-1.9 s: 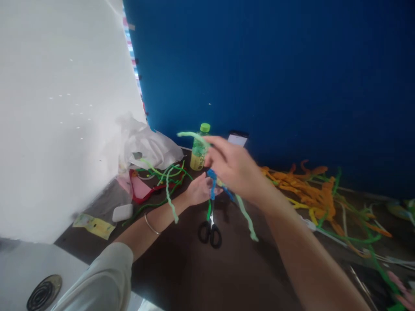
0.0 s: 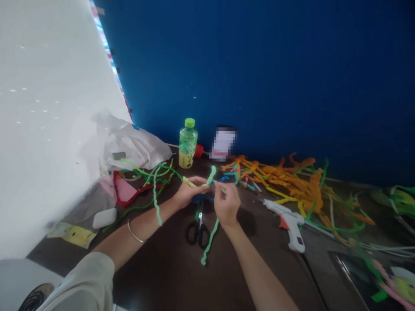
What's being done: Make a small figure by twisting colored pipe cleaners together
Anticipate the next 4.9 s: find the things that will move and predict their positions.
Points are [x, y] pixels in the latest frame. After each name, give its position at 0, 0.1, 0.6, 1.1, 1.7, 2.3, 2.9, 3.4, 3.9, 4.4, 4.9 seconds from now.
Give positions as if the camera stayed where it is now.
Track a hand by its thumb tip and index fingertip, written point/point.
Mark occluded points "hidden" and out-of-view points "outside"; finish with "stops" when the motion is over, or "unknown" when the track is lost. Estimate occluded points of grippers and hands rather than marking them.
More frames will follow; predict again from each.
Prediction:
right hand: [217, 185]/[216, 184] [214, 187]/[212, 185] [209, 189]/[207, 186] [212, 186]/[210, 185] [208, 188]/[206, 188] stops

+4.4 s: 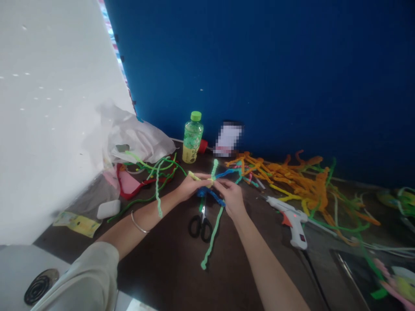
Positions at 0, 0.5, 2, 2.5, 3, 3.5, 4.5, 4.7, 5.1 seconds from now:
blue and yellow pipe cleaner figure: [206, 188] [206, 189] [204, 189] [204, 191] [206, 200] [203, 197] [203, 196] [203, 198] [205, 200]
mint green twisted pipe cleaner: [220, 213] [219, 212] [222, 218] [222, 219] [242, 202] [250, 182] [264, 200] [268, 201] [259, 178]
left hand: [212, 182]/[212, 177] [211, 180]/[212, 181] [212, 181]/[210, 185] [211, 183]/[210, 186] [216, 195]/[214, 195] [216, 187]/[213, 188] [212, 188]/[213, 189] [213, 191]/[213, 194] [215, 195]/[214, 196]
right hand: [214, 181]/[214, 180] [213, 182]/[213, 183] [213, 184]/[212, 185] [214, 185]/[212, 187] [221, 192]/[222, 193] [215, 179]/[216, 182] [222, 190]/[220, 193] [226, 189]/[220, 188] [223, 184]/[222, 188]

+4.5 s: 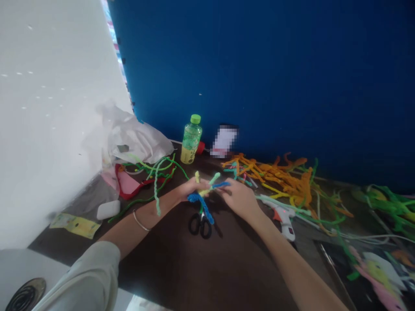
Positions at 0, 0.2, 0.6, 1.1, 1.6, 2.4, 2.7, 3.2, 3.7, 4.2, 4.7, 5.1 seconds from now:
mint green twisted pipe cleaner: [258, 197] [261, 198] [253, 177] [241, 180] [249, 191] [256, 173] [255, 189] [211, 179] [216, 185] [256, 179] [209, 177] [209, 179]
left hand: [211, 186]/[212, 188] [212, 190]/[212, 192] [214, 193]/[212, 194] [207, 177]/[207, 179] [207, 175]/[207, 177] [215, 191]/[213, 192] [213, 183]/[210, 185] [208, 178]/[208, 181] [212, 191]/[211, 192] [213, 184]/[211, 185] [205, 177]/[206, 178] [209, 178]/[208, 183]
right hand: [220, 189]/[218, 191] [224, 187]/[218, 187] [221, 183]/[220, 187] [211, 179]/[209, 180] [217, 185]/[209, 181] [221, 182]/[223, 183] [216, 183]/[217, 186] [220, 188]/[213, 187] [221, 183]/[221, 186] [219, 182]/[220, 183] [221, 187]/[213, 184] [222, 190]/[212, 186]

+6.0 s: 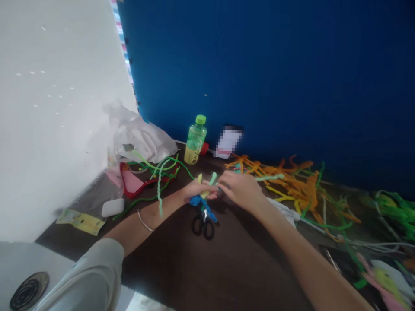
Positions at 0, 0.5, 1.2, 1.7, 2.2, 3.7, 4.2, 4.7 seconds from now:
mint green twisted pipe cleaner: [215, 181] [214, 181] [220, 186] [219, 186] [214, 181] [213, 178] [219, 191] [221, 188]
left hand: [218, 188]/[215, 190] [212, 179]/[211, 184] [218, 195]/[217, 196] [218, 187]/[215, 190] [212, 180]/[211, 183] [210, 177]/[209, 182] [216, 192]/[214, 193] [218, 189]/[215, 190]
right hand: [219, 183]/[221, 185] [224, 189]/[218, 190] [225, 184]/[224, 186] [224, 186]/[226, 189] [224, 187]/[220, 189] [222, 186]/[217, 185] [227, 187]/[223, 189] [228, 182]/[228, 186]

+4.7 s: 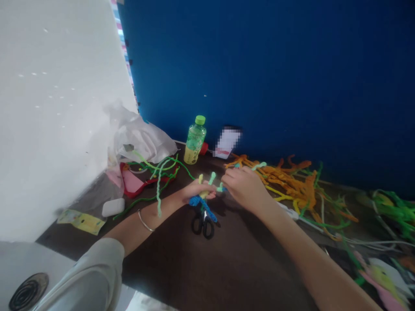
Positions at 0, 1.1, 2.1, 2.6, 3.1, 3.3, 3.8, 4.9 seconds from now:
mint green twisted pipe cleaner: [220, 187] [216, 183] [214, 182] [217, 193] [215, 184] [213, 182] [216, 187] [215, 184]
left hand: [218, 188]/[215, 189] [210, 177]/[220, 188] [216, 183]/[215, 185] [219, 197]/[217, 200] [218, 187]/[216, 189] [215, 183]/[214, 185] [215, 188]/[213, 191] [215, 185]/[214, 186]
right hand: [227, 181]/[227, 185] [224, 182]/[225, 183] [223, 188]/[217, 188] [223, 194]/[223, 196] [222, 183]/[221, 186] [219, 186]/[216, 189] [222, 190]/[220, 192] [223, 187]/[221, 189]

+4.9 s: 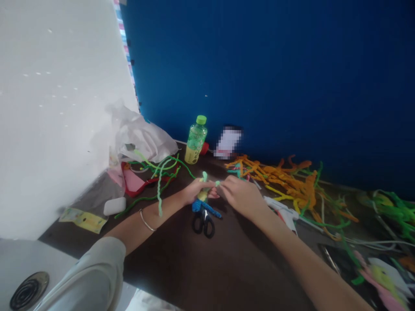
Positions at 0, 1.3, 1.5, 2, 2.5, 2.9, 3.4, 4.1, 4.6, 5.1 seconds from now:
mint green twisted pipe cleaner: [216, 183] [217, 184] [215, 179] [217, 183] [218, 190] [219, 190] [215, 182] [220, 191] [216, 185] [217, 185]
left hand: [216, 184]/[215, 186] [217, 186]/[215, 187] [214, 181]/[213, 183] [217, 183]/[218, 185] [218, 190]/[219, 194] [219, 191]/[220, 195] [214, 183]/[214, 184] [220, 194]/[221, 198] [216, 186]/[216, 187] [215, 186]/[216, 188]

